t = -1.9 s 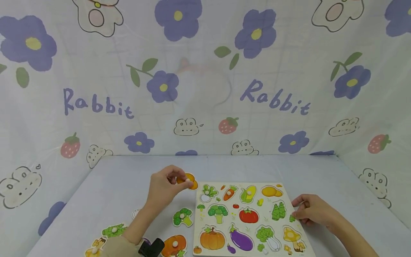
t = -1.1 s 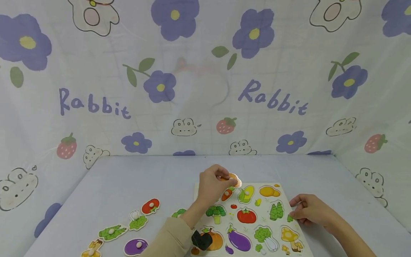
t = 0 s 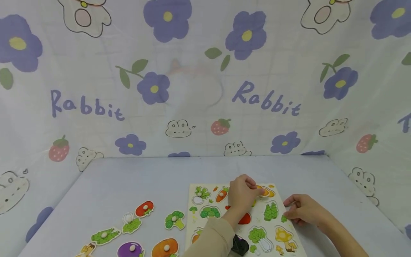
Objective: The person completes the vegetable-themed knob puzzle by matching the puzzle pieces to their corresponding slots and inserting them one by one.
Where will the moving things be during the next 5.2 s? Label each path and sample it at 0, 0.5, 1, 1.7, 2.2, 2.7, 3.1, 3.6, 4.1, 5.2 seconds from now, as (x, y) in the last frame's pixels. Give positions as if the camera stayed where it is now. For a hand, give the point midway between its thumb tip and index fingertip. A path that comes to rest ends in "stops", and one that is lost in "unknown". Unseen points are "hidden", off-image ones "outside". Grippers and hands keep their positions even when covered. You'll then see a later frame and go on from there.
left hand: (258, 183) (259, 187) (262, 185) (263, 183) (262, 184) (262, 184) (262, 183) (253, 181) (206, 182) (178, 205)

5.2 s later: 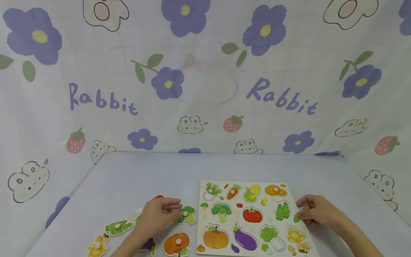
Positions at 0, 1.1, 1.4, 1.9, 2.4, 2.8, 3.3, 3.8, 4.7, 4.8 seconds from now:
green broccoli puzzle piece: (186, 215) (186, 215) (187, 215) (187, 215) (186, 213) (187, 212) (188, 210) (188, 208) (218, 211) (219, 212)
left hand: (189, 201) (193, 204) (194, 204) (193, 204) (193, 203) (193, 201) (193, 200) (195, 198) (222, 199) (223, 200)

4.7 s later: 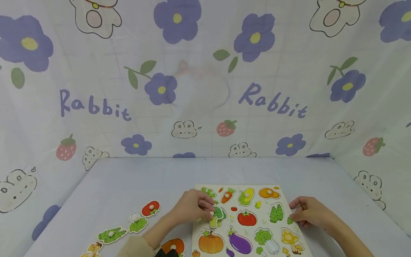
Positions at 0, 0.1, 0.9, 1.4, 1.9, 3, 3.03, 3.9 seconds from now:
left hand: (217, 203) (218, 204) (220, 203) (221, 203) (216, 200) (161, 195) (162, 196) (161, 199)

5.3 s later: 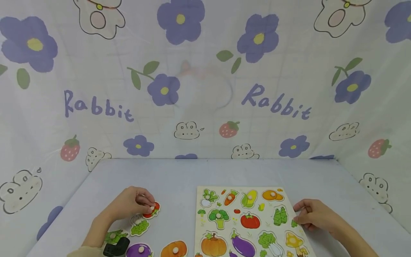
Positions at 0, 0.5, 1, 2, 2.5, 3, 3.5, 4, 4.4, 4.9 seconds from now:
red tomato puzzle piece: (152, 209) (150, 209) (152, 202) (169, 196) (178, 198) (192, 205) (221, 203) (243, 213) (249, 218) (250, 220)
left hand: (162, 199) (160, 199) (161, 193) (175, 187) (184, 189) (197, 194) (222, 193) (242, 201) (247, 205) (251, 208)

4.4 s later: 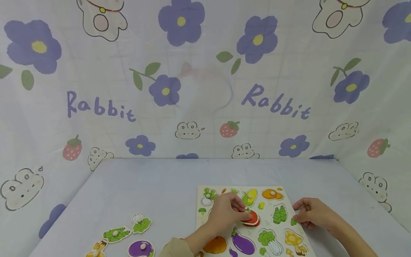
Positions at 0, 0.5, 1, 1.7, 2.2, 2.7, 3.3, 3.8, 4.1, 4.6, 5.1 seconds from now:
left hand: (247, 204) (251, 207) (250, 207) (250, 207) (250, 207) (249, 207) (231, 193) (136, 201) (130, 216) (130, 220) (128, 222)

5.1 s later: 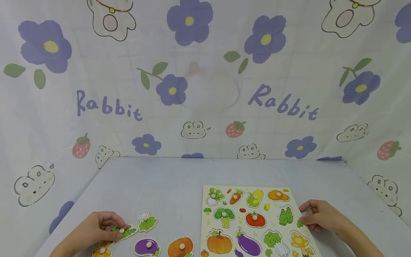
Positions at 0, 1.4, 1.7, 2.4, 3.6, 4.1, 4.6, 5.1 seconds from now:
green asparagus puzzle piece: (123, 232) (121, 226) (121, 225) (121, 225) (132, 219) (158, 219) (224, 216) (259, 213)
left hand: (135, 221) (133, 216) (133, 215) (134, 216) (143, 210) (166, 209) (226, 207) (260, 205)

